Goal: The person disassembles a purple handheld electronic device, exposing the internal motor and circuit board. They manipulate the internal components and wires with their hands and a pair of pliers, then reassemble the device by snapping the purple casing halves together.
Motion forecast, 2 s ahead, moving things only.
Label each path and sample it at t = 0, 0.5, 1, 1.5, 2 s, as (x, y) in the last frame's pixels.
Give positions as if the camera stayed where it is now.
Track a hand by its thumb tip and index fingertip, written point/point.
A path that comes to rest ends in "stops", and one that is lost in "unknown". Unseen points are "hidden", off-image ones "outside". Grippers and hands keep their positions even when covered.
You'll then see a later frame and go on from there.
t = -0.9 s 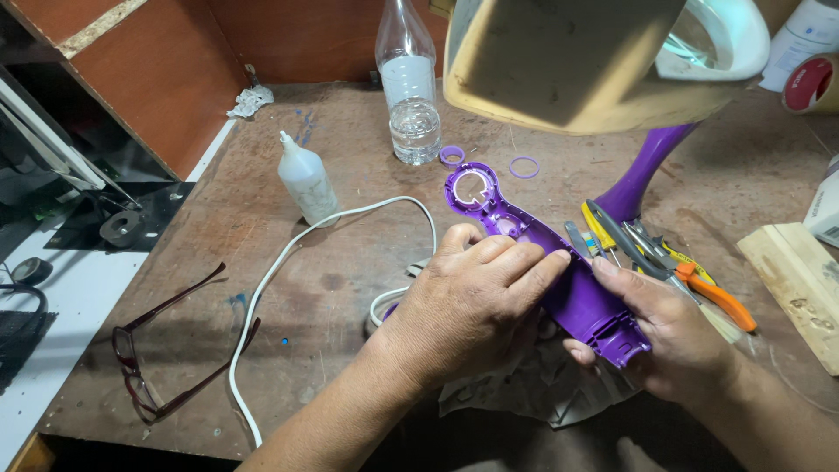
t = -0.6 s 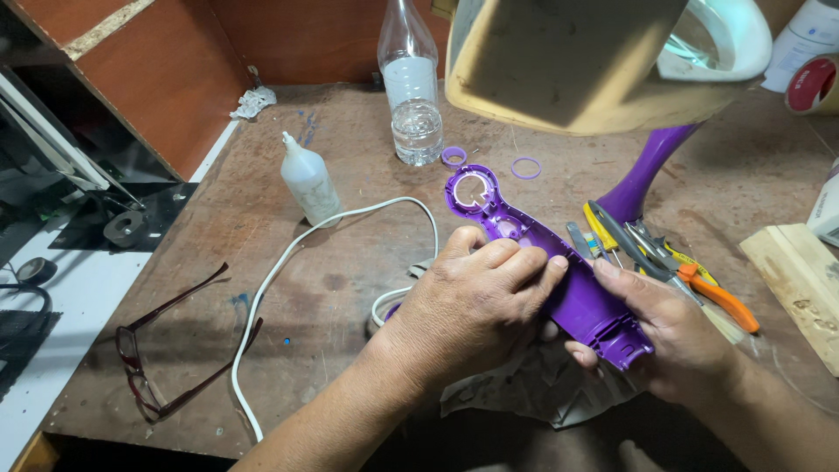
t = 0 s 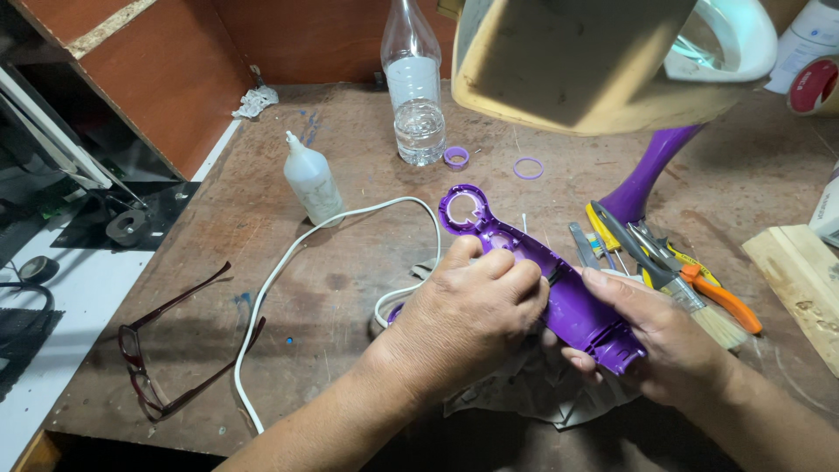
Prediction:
purple plastic casing half: (548, 282) (547, 282) (510, 274) (504, 308) (501, 312)
left hand: (550, 322)/(530, 295) (487, 261)/(510, 233) (450, 292)/(459, 242) (444, 344)/(442, 294) (437, 348)/(439, 307)
right hand: (588, 273)/(559, 307) (596, 272)/(541, 272) (569, 311)/(545, 259) (549, 340)/(530, 279) (543, 344)/(527, 286)

